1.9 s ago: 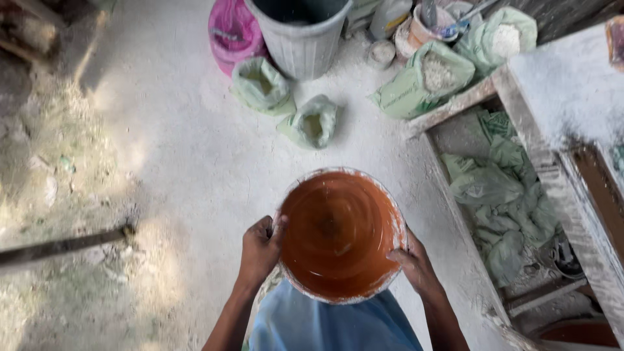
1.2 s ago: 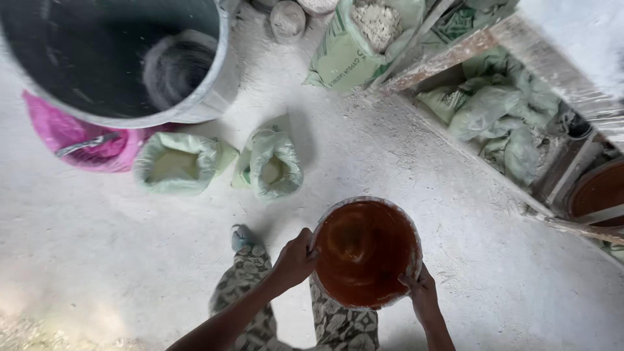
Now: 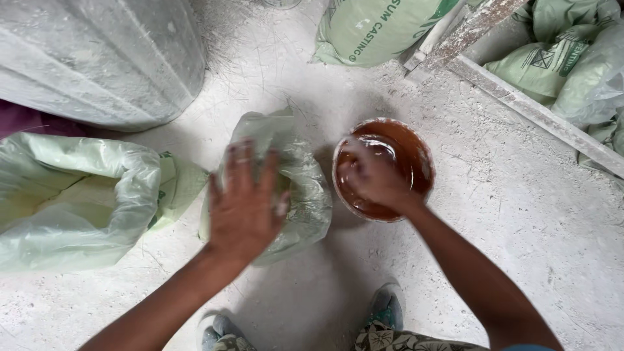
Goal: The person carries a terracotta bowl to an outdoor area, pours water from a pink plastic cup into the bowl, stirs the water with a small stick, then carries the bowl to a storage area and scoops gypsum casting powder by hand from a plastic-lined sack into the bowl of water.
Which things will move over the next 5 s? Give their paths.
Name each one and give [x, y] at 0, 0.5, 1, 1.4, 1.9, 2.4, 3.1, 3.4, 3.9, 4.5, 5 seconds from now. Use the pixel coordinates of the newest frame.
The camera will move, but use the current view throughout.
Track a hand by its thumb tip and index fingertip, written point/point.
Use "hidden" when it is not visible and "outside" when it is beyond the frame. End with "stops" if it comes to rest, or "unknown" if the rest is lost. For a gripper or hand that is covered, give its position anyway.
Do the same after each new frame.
small green plastic-lined gypsum sack: [273, 187] [250, 155] [258, 172] [246, 171] [245, 176] [260, 177] [267, 168] [277, 172] [268, 173] [274, 176] [270, 179]
left hand: [286, 193]/[268, 150] [194, 184]/[186, 163] [204, 180]/[225, 179] [157, 170]/[178, 175] [195, 181]/[217, 176] [219, 179]/[212, 174] [212, 152]/[224, 164] [245, 178]/[229, 182] [251, 188]/[240, 193] [244, 174]/[238, 180] [239, 176]/[217, 158]
right hand: [345, 169]/[350, 141] [319, 74]/[326, 59] [300, 137]/[306, 128] [316, 120]/[309, 114] [266, 124]/[274, 132] [296, 141]/[325, 136] [325, 133]/[329, 127] [282, 211]/[279, 203] [266, 150]/[274, 144] [244, 210]/[238, 199] [254, 195]/[251, 186]

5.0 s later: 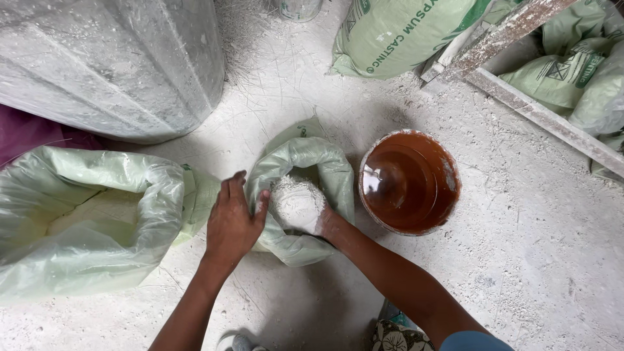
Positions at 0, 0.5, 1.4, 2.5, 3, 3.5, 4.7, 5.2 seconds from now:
small green plastic-lined gypsum sack: [300, 195] [307, 196] [307, 196] [307, 196] [307, 196] [307, 196] [303, 180] [302, 176]
left hand: [267, 192]/[243, 173] [278, 165]/[257, 142] [337, 153]/[321, 127] [288, 175]/[270, 151] [286, 179]/[269, 153] [287, 178]/[268, 153] [258, 228]/[253, 214] [282, 194]/[265, 191]
right hand: [276, 210]/[272, 200] [346, 189]/[346, 181] [413, 151]/[409, 147] [403, 152]/[404, 141] [407, 154]/[403, 141] [397, 156]/[401, 134] [303, 127]/[306, 125] [292, 150]/[303, 137]

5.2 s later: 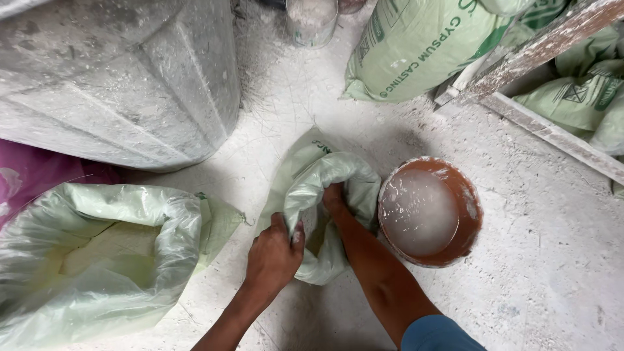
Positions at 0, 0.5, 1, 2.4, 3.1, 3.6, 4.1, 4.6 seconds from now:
small green plastic-lined gypsum sack: [320, 207] [322, 215] [332, 224] [330, 225] [332, 211] [338, 223] [337, 237] [344, 240]
left hand: [300, 226]/[282, 223] [298, 214]/[289, 216] [297, 219]/[271, 190] [296, 206]/[284, 209] [305, 222]/[301, 209] [304, 210]/[299, 204] [309, 220]/[290, 199] [321, 214]/[302, 188]
right hand: [306, 176]/[317, 162] [290, 249]/[280, 225] [300, 233]/[295, 205] [316, 223]/[312, 208] [310, 174]/[319, 158] [304, 268]/[291, 250] [323, 255]/[313, 228] [434, 198]/[424, 183]

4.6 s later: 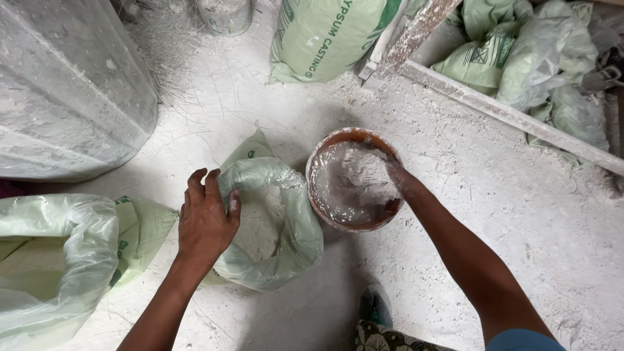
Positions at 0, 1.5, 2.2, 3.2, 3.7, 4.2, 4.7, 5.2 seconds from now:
small green plastic-lined gypsum sack: [265, 216] [258, 194] [255, 218] [264, 219] [263, 220] [268, 198] [260, 199] [267, 216]
left hand: [237, 194]/[215, 171] [216, 190]/[214, 178] [217, 194]/[213, 185] [230, 204]/[194, 172] [231, 219]/[211, 212] [227, 226]/[217, 216] [227, 209]/[219, 200] [226, 217]/[215, 208]
right hand: [354, 165]/[348, 153] [229, 180]/[231, 161] [241, 229]/[228, 224] [376, 150]/[367, 146] [261, 230]/[259, 218] [246, 151]/[255, 123] [222, 211]/[232, 180] [240, 250]/[229, 244]

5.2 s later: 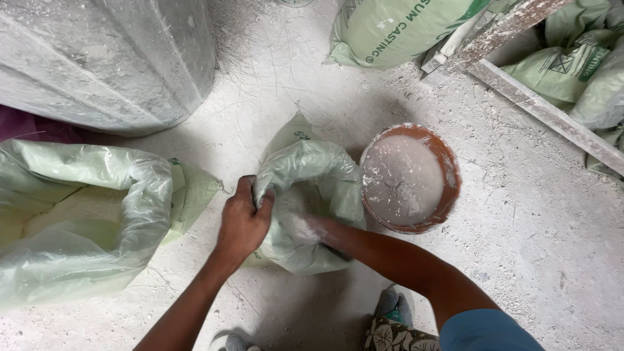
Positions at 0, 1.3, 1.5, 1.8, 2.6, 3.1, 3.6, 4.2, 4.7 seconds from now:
small green plastic-lined gypsum sack: [308, 199] [299, 201] [306, 190] [312, 177] [311, 189] [311, 185] [311, 185] [310, 180] [324, 164]
left hand: [268, 193]/[257, 182] [265, 180]/[259, 179] [261, 188]/[261, 179] [279, 164]/[278, 155] [238, 194]/[252, 191] [291, 195]/[271, 162] [293, 181]/[283, 149] [283, 164]/[269, 161] [292, 201]/[279, 188]
right hand: [273, 227]/[260, 219] [278, 186]/[278, 167] [302, 140]/[307, 123] [296, 143]/[306, 132] [265, 204]/[265, 189] [301, 193]/[289, 185] [415, 146]/[402, 142] [319, 199]/[305, 188] [327, 104]/[333, 90]

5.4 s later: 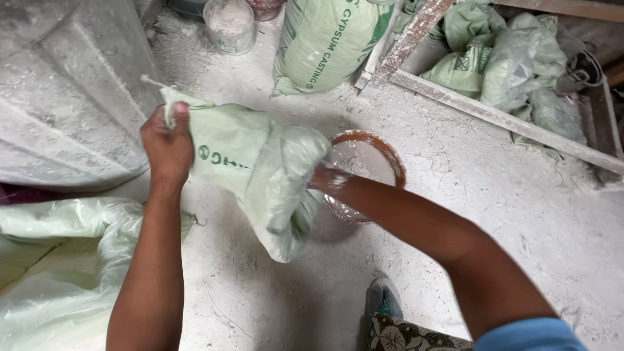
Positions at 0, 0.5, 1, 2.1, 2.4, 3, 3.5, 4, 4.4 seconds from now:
small green plastic-lined gypsum sack: [255, 168] [260, 152] [307, 122] [336, 125] [360, 123] [374, 123] [373, 126] [396, 122] [394, 119]
left hand: [183, 102]/[189, 116] [175, 104]/[185, 119] [277, 41]/[276, 51] [253, 127]/[229, 136] [293, 118]/[282, 120] [323, 116]/[314, 124] [339, 119]/[322, 136] [366, 108]/[350, 102] [375, 99]/[353, 107]
right hand: [276, 175]/[266, 162] [325, 133]/[327, 118] [343, 92]/[402, 40] [392, 105]/[405, 82] [428, 92]/[412, 87] [463, 87]/[439, 72] [463, 84]/[437, 77] [478, 89]/[456, 80] [460, 96]/[438, 88]

